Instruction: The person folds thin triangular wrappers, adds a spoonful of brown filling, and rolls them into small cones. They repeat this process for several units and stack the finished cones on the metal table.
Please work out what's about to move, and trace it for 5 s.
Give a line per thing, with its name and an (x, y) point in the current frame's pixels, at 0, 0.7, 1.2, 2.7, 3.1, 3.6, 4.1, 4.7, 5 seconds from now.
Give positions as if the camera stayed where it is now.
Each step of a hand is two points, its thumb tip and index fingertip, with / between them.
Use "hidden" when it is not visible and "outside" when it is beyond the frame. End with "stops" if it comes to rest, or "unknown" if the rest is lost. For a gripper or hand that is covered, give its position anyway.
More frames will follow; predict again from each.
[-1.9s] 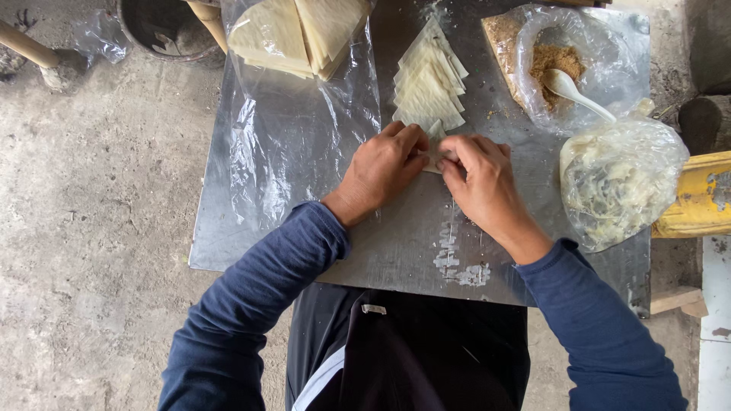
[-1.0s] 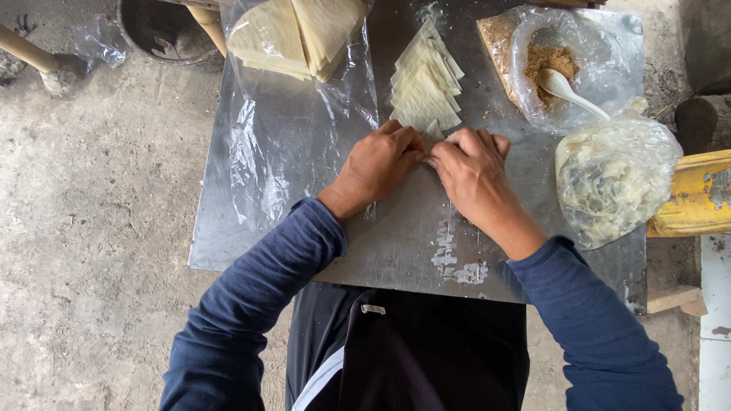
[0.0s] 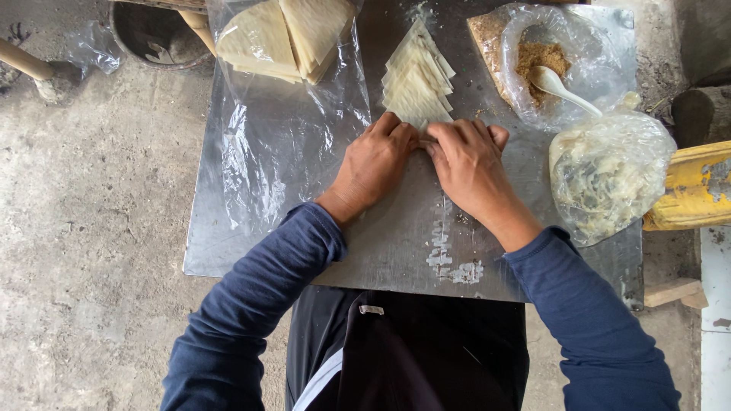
white plastic spoon: (559, 89) (559, 89) (559, 89) (559, 89) (559, 89) (559, 89) (559, 89) (554, 85) (579, 64)
thin triangular wrapper: hidden hidden hidden hidden (407, 87) (419, 99) (420, 132) (427, 145) (427, 145)
left hand: (414, 146)/(410, 137) (413, 152)/(412, 143) (405, 147)/(418, 128) (397, 113)/(387, 91) (397, 114)/(383, 90) (398, 116)/(396, 103) (404, 143)/(393, 113) (404, 147)/(393, 124) (402, 146)/(392, 126)
right hand: (429, 150)/(429, 137) (431, 158)/(433, 149) (426, 155)/(433, 118) (431, 296)/(428, 274) (406, 121)/(409, 107) (440, 116)/(439, 107) (410, 164)/(413, 145) (558, 100)/(567, 93) (590, 86)/(590, 83)

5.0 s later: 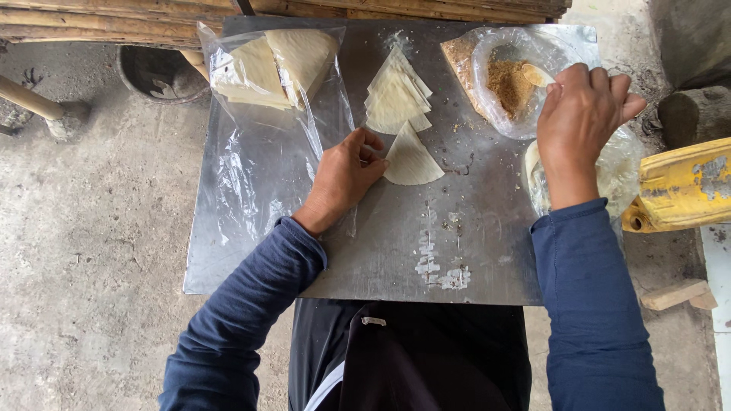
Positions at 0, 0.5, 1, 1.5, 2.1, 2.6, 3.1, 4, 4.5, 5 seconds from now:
white plastic spoon: (544, 79) (540, 84) (428, 150) (415, 163) (539, 99) (528, 106) stops
left hand: (385, 164)/(375, 146) (385, 165)/(376, 149) (382, 167)/(373, 151) (378, 166)/(373, 150) (382, 163)/(379, 151) (387, 169)/(384, 151) (392, 170)/(389, 157) (395, 174)/(396, 163) (397, 176)/(397, 163) (396, 163)/(390, 154)
right hand: (559, 97)/(559, 94) (553, 93)/(554, 94) (447, 150)/(449, 149) (436, 166)/(436, 164) (560, 125)/(558, 125) (435, 181)/(432, 171) (416, 174)/(409, 164) (410, 189)/(411, 168) (418, 170)/(413, 166) (411, 175)/(414, 171)

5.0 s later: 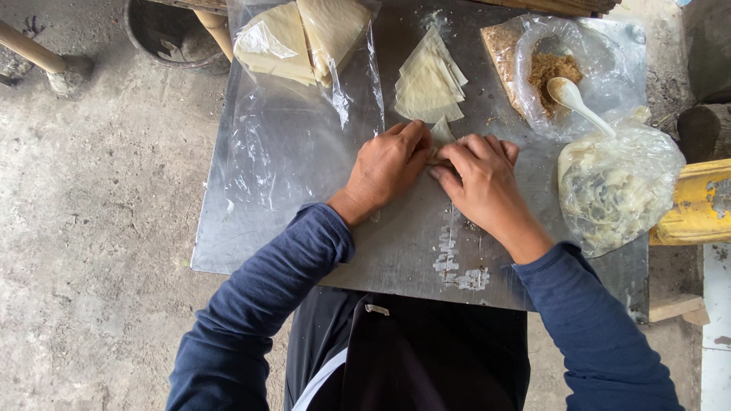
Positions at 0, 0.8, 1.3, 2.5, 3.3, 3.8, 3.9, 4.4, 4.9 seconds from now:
thin triangular wrapper: (439, 146) (434, 140) (433, 135) (439, 145) (437, 133) (426, 351) (423, 302) hidden hidden
left hand: (427, 152)/(421, 142) (426, 148)/(420, 137) (418, 140)/(418, 124) (430, 149)/(430, 137) (418, 124)/(420, 108) (399, 111)/(387, 99) (402, 105)/(390, 98) (417, 98)/(408, 88) (414, 97)/(406, 81)
right hand: (441, 165)/(444, 161) (436, 155)/(438, 144) (437, 147)/(440, 136) (444, 154)/(447, 148) (443, 139)/(447, 129) (429, 353)/(425, 338) (431, 309)/(433, 300) (418, 340)/(412, 330) (420, 121)/(433, 99)

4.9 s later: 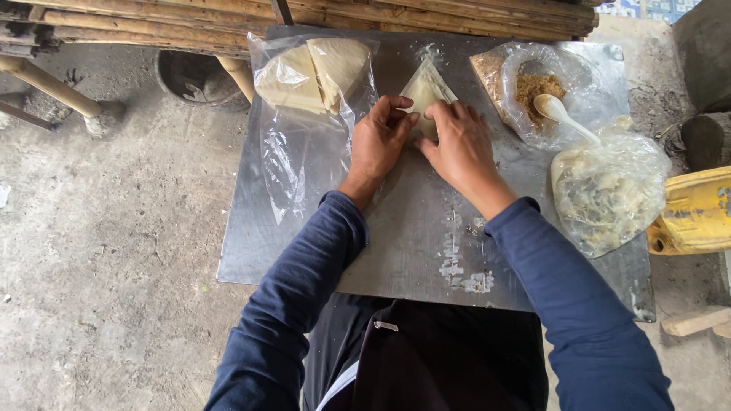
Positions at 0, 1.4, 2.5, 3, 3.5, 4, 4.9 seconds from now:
white plastic spoon: (562, 115) (562, 108) (562, 105) (565, 105) (461, 155) (447, 167) (549, 108)
thin triangular wrapper: (423, 112) (443, 166) stops
left hand: (415, 116)/(408, 103) (418, 164)/(414, 153) (415, 163)/(410, 150) (415, 163)/(412, 152) (411, 163)/(407, 150) (411, 163)/(407, 151) (417, 165)/(417, 154)
right hand: (422, 137)/(432, 116) (580, 118)/(588, 115) (573, 116)/(577, 122) (575, 114)/(577, 118) (476, 159)/(480, 159) (473, 176)/(469, 169) (514, 163)/(515, 146)

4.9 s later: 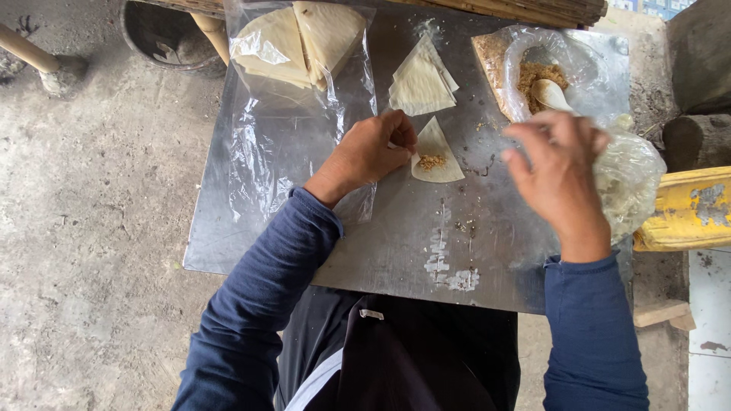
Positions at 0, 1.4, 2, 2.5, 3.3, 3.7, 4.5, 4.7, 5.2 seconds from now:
thin triangular wrapper: (434, 156) (430, 152) (429, 147) (432, 154) (432, 147) (431, 144) (428, 139) (428, 138) (431, 143)
left hand: (409, 153)/(410, 141) (422, 160)/(422, 156) (421, 181)/(426, 155) (425, 156)/(417, 145) (419, 154)/(415, 144) (422, 150)/(417, 145) (419, 143)/(414, 135) (417, 136)/(415, 129) (423, 145)/(421, 136)
right hand: (508, 157)/(512, 139) (435, 191)/(431, 171) (438, 166)/(436, 160) (437, 159)/(438, 147) (429, 163)/(434, 158) (432, 159)/(437, 156) (433, 147)/(436, 133) (439, 144)/(437, 139) (436, 151)/(439, 144)

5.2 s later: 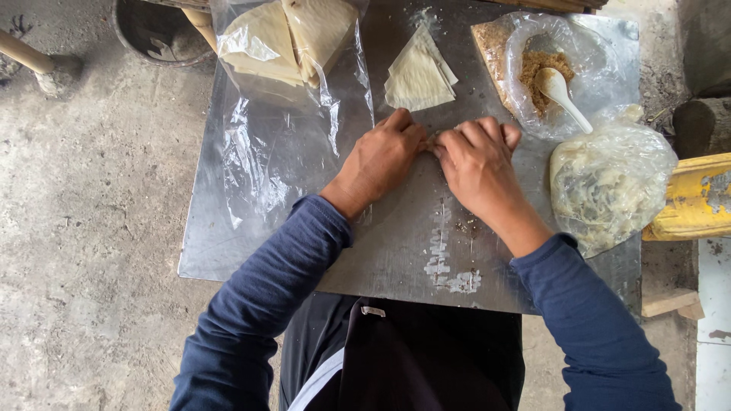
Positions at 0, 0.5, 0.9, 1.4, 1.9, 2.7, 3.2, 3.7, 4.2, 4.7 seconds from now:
thin triangular wrapper: (432, 142) (428, 134) (431, 134) (396, 347) hidden hidden hidden hidden hidden hidden
thin triangular wrapper: hidden hidden hidden hidden hidden (413, 76) (489, 37) (416, 173) (423, 179) (423, 179)
left hand: (423, 145)/(420, 136) (392, 104)/(380, 89) (396, 100)/(378, 95) (392, 92)/(378, 91) (396, 89)/(385, 76) (391, 83)/(385, 77) (392, 95)/(390, 88) (401, 171)/(390, 154) (395, 180)/(393, 163) (390, 178)/(390, 164)
right hand: (436, 150)/(439, 144) (426, 152)/(434, 115) (432, 141)/(434, 132) (406, 349)/(402, 334) (394, 326)/(389, 309) (428, 85)/(431, 81) (501, 32)/(498, 32) (410, 210)/(402, 195) (567, 110)/(583, 105) (563, 112)/(568, 116)

